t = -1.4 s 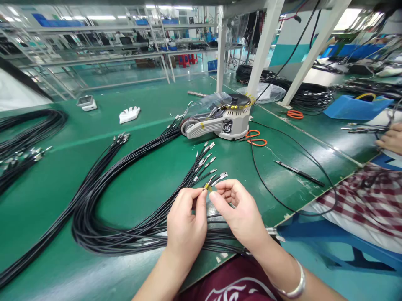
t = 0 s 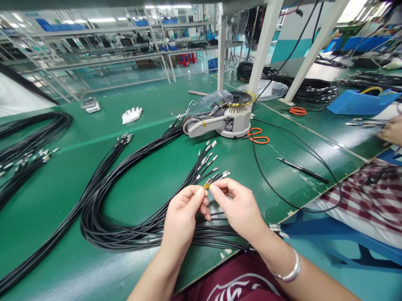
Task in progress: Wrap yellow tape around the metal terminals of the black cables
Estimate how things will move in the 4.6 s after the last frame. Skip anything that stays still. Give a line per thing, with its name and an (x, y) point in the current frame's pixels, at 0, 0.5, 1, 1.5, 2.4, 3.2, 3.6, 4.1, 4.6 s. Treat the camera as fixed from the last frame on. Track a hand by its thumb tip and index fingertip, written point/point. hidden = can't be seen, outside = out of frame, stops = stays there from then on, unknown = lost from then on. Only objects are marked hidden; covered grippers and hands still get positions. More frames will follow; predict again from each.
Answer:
black cable with metal terminal: (206, 188) (206, 195) (214, 190) (221, 196) (219, 200) (229, 204) (232, 204) (233, 207) hidden
yellow tape piece: (207, 186) (207, 193) (216, 187) (224, 194) (225, 197) (231, 202) hidden hidden hidden
left hand: (206, 191)/(207, 198) (209, 196)/(203, 212) (214, 194)/(214, 201) (223, 202)/(225, 191) (207, 210)/(211, 206) (229, 208)/(230, 208) (232, 207)/(233, 209) (231, 209)/(231, 215) (231, 208)/(233, 214)
right hand: (213, 188)/(210, 192) (211, 190)/(212, 190) (231, 182)/(222, 182) (231, 193)/(229, 192) (231, 196)/(229, 195) (235, 204)/(234, 201) (235, 205)/(235, 205) (236, 205)/(238, 209) (239, 212)/(240, 217)

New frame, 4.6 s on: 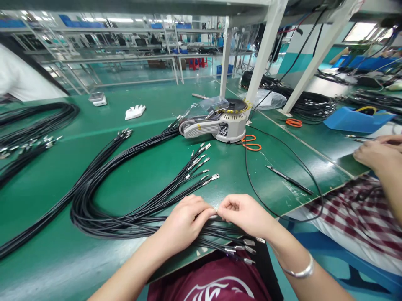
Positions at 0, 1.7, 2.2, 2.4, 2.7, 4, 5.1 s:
black cable with metal terminal: (215, 212) hidden hidden hidden (204, 179) (201, 180) (199, 178)
yellow tape piece: hidden hidden hidden (244, 103) (255, 82) (204, 186) (203, 185)
right hand: (219, 214)/(220, 219) (252, 103)/(251, 107) (242, 96)/(241, 100) (240, 92)/(239, 95) (252, 90)/(250, 95) (206, 202)/(204, 189) (207, 199)/(204, 187)

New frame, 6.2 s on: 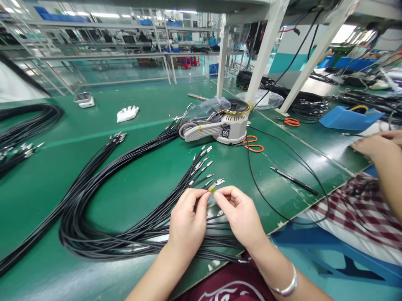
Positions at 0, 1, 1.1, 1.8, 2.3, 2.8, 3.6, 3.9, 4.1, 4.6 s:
black cable with metal terminal: (210, 189) (208, 192) (208, 192) (210, 197) (215, 203) (227, 202) (222, 211) (228, 209) (230, 208) hidden
yellow tape piece: (212, 190) (210, 191) (210, 191) (210, 197) (216, 202) (228, 201) (228, 206) (232, 206) (232, 207) hidden
black cable with metal terminal: hidden hidden hidden hidden hidden hidden (221, 218) (226, 215) (228, 214) (234, 215)
left hand: (206, 196)/(209, 199) (208, 194)/(208, 202) (209, 193)/(208, 201) (212, 200)/(207, 216) (215, 204)/(212, 215) (225, 209)/(232, 212) (210, 219)/(215, 219) (226, 214)/(227, 218) (231, 213)/(233, 217) (233, 214)/(235, 220)
right hand: (215, 194)/(215, 197) (213, 194)/(212, 198) (213, 195)/(212, 199) (214, 198)/(215, 202) (220, 203)/(214, 200) (231, 202)/(230, 205) (235, 205)/(234, 207) (238, 206)/(236, 208) (238, 208)/(236, 210) (238, 211)/(237, 215)

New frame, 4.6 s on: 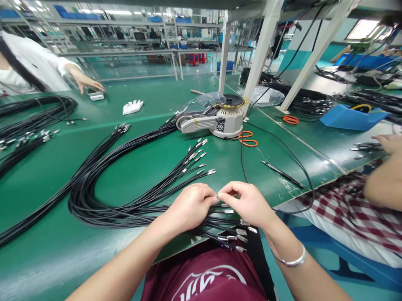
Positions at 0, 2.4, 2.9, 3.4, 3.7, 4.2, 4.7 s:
black cable with metal terminal: (217, 199) hidden hidden (207, 177) (208, 172) (213, 177) (212, 177)
yellow tape piece: hidden hidden hidden (215, 162) (223, 162) (228, 172) (223, 162)

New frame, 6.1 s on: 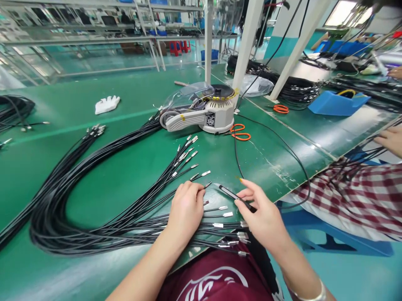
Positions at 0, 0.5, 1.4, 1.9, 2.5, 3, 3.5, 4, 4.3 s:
black cable with metal terminal: (207, 186) (207, 184) (208, 184) (208, 185) (208, 184) (209, 179) (203, 177) (204, 181) (203, 180)
yellow tape piece: (241, 180) (228, 181) (226, 183) (228, 184) (247, 177) (226, 163) (223, 172) (209, 188) (207, 187)
slim black craft knife: (235, 196) (225, 196) (224, 197) (225, 197) (236, 186) (264, 174) stops
left hand: (202, 191)/(205, 192) (201, 189)/(205, 192) (201, 189)/(205, 193) (201, 188)/(205, 192) (201, 189)/(205, 189) (202, 188)/(207, 184) (199, 187)/(201, 182) (199, 193)/(199, 187) (197, 194)/(203, 190)
right hand: (240, 200)/(241, 182) (231, 199)/(231, 183) (230, 200)/(229, 186) (231, 199)/(231, 186) (244, 190)/(250, 178) (219, 181)/(228, 167) (223, 188)/(224, 176) (214, 216)/(211, 196) (212, 213)/(209, 192)

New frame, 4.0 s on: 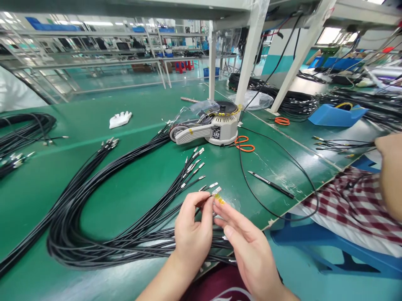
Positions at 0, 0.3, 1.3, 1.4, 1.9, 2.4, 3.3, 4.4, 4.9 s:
black cable with metal terminal: (215, 192) (214, 191) (212, 191) (211, 191) (211, 189) (210, 189) (214, 195) (213, 199) (219, 210)
yellow tape piece: (219, 199) (218, 198) (215, 197) (215, 197) (214, 196) (212, 193) (216, 196) (214, 198) (220, 210)
left hand: (210, 203)/(211, 197) (208, 205)/(215, 201) (205, 207)/(214, 198) (205, 205)/(214, 197) (205, 205)/(211, 191) (205, 199)/(209, 192) (211, 200)/(213, 203) (213, 200)/(212, 211) (223, 216)/(221, 228)
right hand: (226, 227)/(222, 207) (224, 224)/(220, 203) (220, 223)/(216, 203) (220, 224)/(215, 204) (219, 223)/(214, 203) (229, 212)/(222, 202) (219, 200)/(219, 207) (219, 201)/(218, 208) (220, 204)/(221, 210)

